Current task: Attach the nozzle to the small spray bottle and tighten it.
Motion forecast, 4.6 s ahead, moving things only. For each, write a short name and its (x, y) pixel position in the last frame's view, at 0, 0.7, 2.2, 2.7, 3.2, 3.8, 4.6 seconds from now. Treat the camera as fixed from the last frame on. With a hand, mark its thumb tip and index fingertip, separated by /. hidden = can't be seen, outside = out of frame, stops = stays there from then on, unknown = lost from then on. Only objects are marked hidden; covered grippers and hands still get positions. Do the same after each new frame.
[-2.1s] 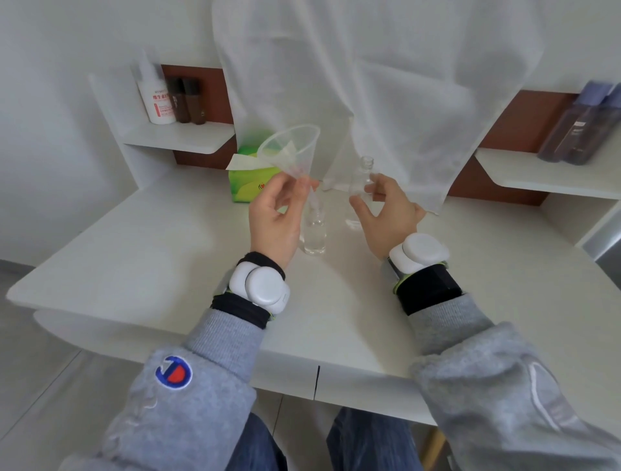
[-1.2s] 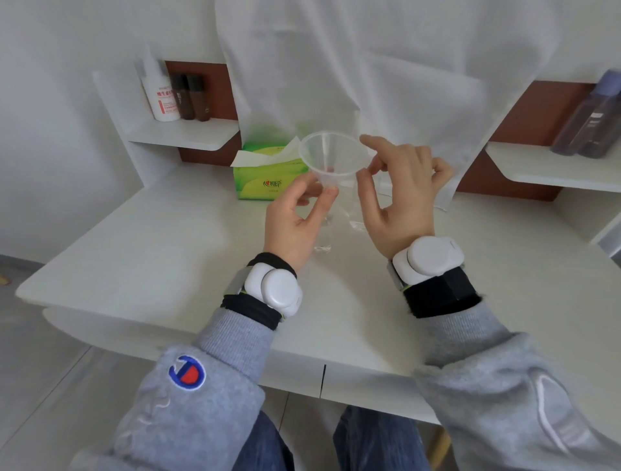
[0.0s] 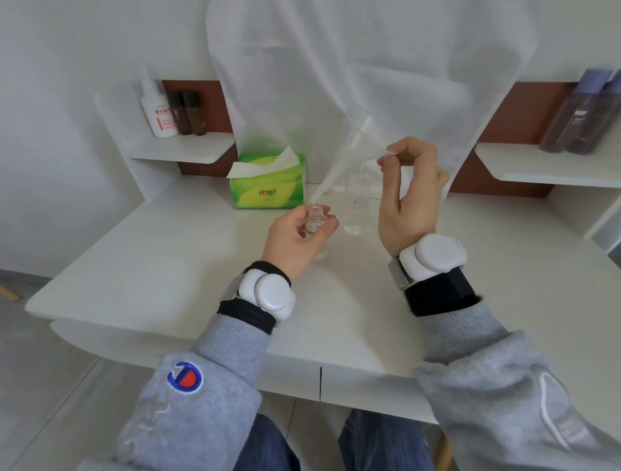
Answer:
clear plastic funnel: (361, 148) (447, 151) hidden hidden hidden hidden hidden
small clear spray bottle: (315, 231) (316, 228) (315, 224) (310, 220) stops
white spray nozzle with long tube: hidden (403, 220) (385, 217) (391, 159) (388, 161) (454, 149) (408, 188)
left hand: (339, 221)/(333, 211) (337, 220)/(332, 213) (338, 220)/(334, 209) (332, 216)/(325, 203) (329, 215)/(308, 202) stops
right hand: (398, 160)/(392, 150) (463, 158)/(463, 160) (385, 219)/(390, 218) (396, 166)/(397, 155) (394, 161)/(388, 158) (461, 151)/(462, 145) (399, 181)/(407, 178)

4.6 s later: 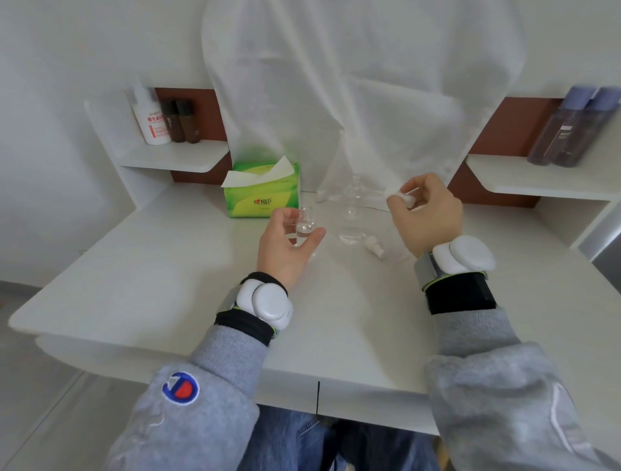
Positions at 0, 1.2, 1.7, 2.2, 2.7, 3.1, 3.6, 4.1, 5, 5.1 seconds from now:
small clear spray bottle: (306, 229) (306, 230) (305, 229) (307, 230) (308, 232) (311, 232) (317, 234) (327, 239) stops
white spray nozzle with long tube: (405, 200) hidden hidden (379, 230) (379, 230) hidden hidden hidden hidden hidden
white spray nozzle with short tube: (375, 247) (375, 247) (380, 240) (386, 175) (379, 175) (365, 185) (334, 204) (341, 209) (341, 208) (335, 206)
left hand: (323, 227)/(303, 214) (323, 227)/(303, 214) (323, 227)/(303, 214) (324, 229)/(306, 215) (325, 229)/(308, 216) (328, 232)/(312, 217) (337, 236)/(328, 206) (341, 235)/(331, 212) (345, 241)/(328, 215) (343, 236)/(325, 212)
right hand: (395, 193)/(403, 189) (385, 216)/(379, 216) (375, 232)/(380, 227) (384, 177)/(391, 156) (386, 174)/(381, 168) (377, 180)/(368, 180) (341, 202)/(337, 198) (347, 201)/(335, 198) (325, 213)/(330, 195) (335, 211)/(330, 188)

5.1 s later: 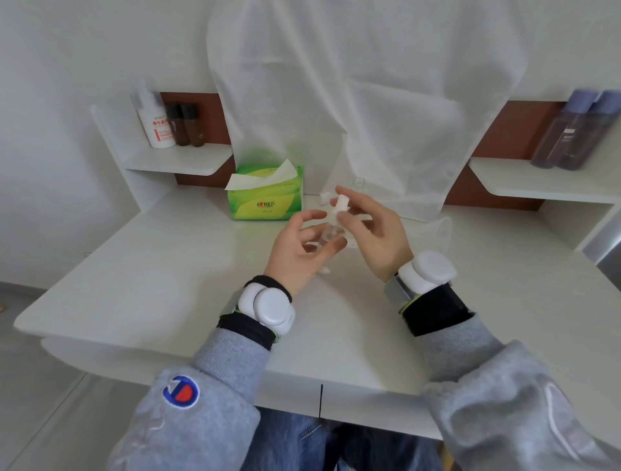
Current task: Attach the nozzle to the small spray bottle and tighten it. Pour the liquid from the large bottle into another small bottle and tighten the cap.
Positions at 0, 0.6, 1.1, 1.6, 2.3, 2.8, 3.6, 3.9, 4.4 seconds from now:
small clear spray bottle: (329, 242) (326, 243) (327, 243) (328, 244) (328, 242) (309, 232) (291, 233) stops
white spray nozzle with long tube: hidden hidden hidden hidden hidden hidden (384, 230) (387, 222) (409, 207)
white spray nozzle with short tube: (339, 209) (340, 211) (341, 212) (337, 210) (335, 210) (311, 202) (292, 204) stops
left hand: (346, 239)/(328, 214) (347, 239)/(329, 215) (350, 241)/(331, 217) (346, 239)/(324, 209) (345, 239)/(329, 210) (328, 224)/(309, 208) (307, 223)/(293, 210) (308, 214)/(274, 193) (368, 217)/(347, 192)
right hand: (338, 214)/(333, 191) (335, 217)/(338, 194) (331, 219)/(334, 198) (333, 220)/(328, 205) (335, 217)/(331, 198) (373, 187)/(366, 176) (382, 239)/(377, 219) (386, 224)/(385, 208) (409, 191)/(404, 182)

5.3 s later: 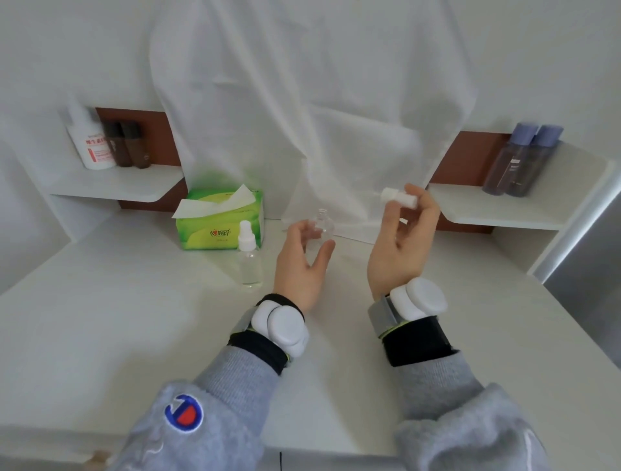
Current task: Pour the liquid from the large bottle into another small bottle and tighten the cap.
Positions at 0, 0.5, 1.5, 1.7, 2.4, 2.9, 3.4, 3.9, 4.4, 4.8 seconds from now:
large clear bottle: (319, 241) (320, 243) (324, 250) (330, 253) stops
white spray nozzle with long tube: (400, 198) (418, 202) (348, 209) (349, 209) (345, 213) (338, 214) stops
left hand: (330, 241)/(317, 225) (329, 244)/(316, 226) (337, 247)/(326, 224) (343, 251)/(337, 228) stops
right hand: (397, 202)/(408, 188) (421, 204)/(425, 189) (348, 216)/(348, 193) (350, 216)/(342, 206) (352, 217)/(358, 188) (346, 219)/(351, 191) (340, 222)/(354, 193) (337, 221)/(355, 191) (343, 221)/(354, 194) (343, 223)/(349, 198)

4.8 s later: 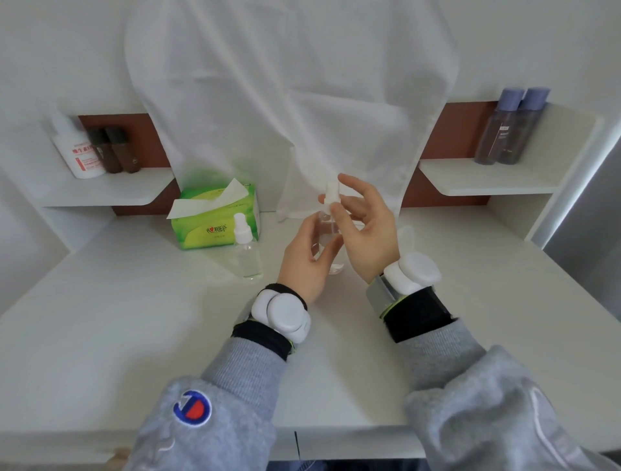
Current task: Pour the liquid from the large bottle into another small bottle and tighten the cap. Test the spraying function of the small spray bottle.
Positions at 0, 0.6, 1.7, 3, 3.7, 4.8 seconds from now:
clear plastic funnel: (406, 240) (406, 240) hidden (390, 209) (386, 218) (386, 218)
large clear bottle: (328, 241) (328, 241) (317, 239) (320, 211) (304, 198) (304, 198)
white spray nozzle with long tube: (332, 195) (333, 195) (317, 194) (316, 174) (301, 161) (301, 161)
left hand: (339, 234)/(331, 216) (339, 234)/(337, 215) (330, 232)/(320, 215) (323, 218)/(305, 198) (327, 224)/(295, 204) (241, 301)/(238, 296)
right hand: (337, 205)/(341, 180) (335, 205)/(342, 177) (365, 192)/(359, 180) (380, 222)/(403, 191) (372, 220)/(394, 188) (231, 261)/(260, 204)

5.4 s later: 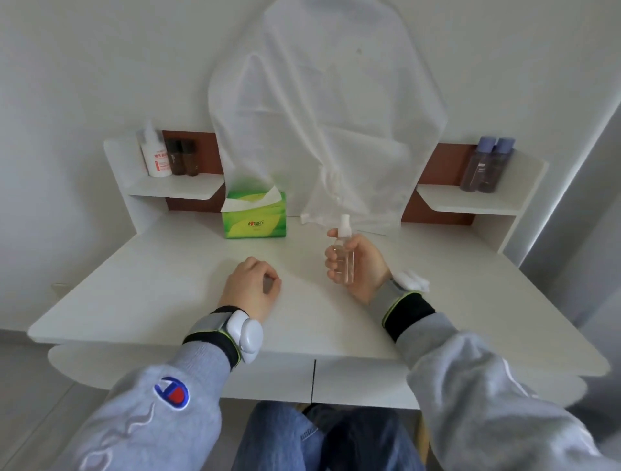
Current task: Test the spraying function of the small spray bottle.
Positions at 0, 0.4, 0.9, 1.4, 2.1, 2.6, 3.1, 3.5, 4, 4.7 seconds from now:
small clear spray bottle: (343, 261) (358, 265) (354, 264) (349, 271) (371, 268) (372, 269) (374, 267) (371, 268) (347, 262) (313, 249)
white spray nozzle with short tube: (344, 226) (360, 233) (356, 237) (349, 245) (379, 242) (382, 244) (388, 242) (384, 241) (354, 233) (314, 225)
left hand: (276, 281)/(273, 282) (274, 282)/(272, 283) (273, 282)/(272, 282) (273, 281)/(272, 283) (273, 281)/(271, 283) (273, 281)/(271, 283) (273, 282)/(271, 283) (274, 281)/(272, 283) (278, 279)/(277, 278) (320, 255)/(313, 248)
right hand: (341, 241)/(329, 238) (366, 220)/(351, 228) (358, 223)/(351, 232) (347, 226)/(342, 264) (387, 223)/(370, 261) (387, 228)/(372, 257) (395, 226)/(382, 252) (390, 222)/(376, 250) (341, 250)/(340, 245) (312, 249)/(322, 220)

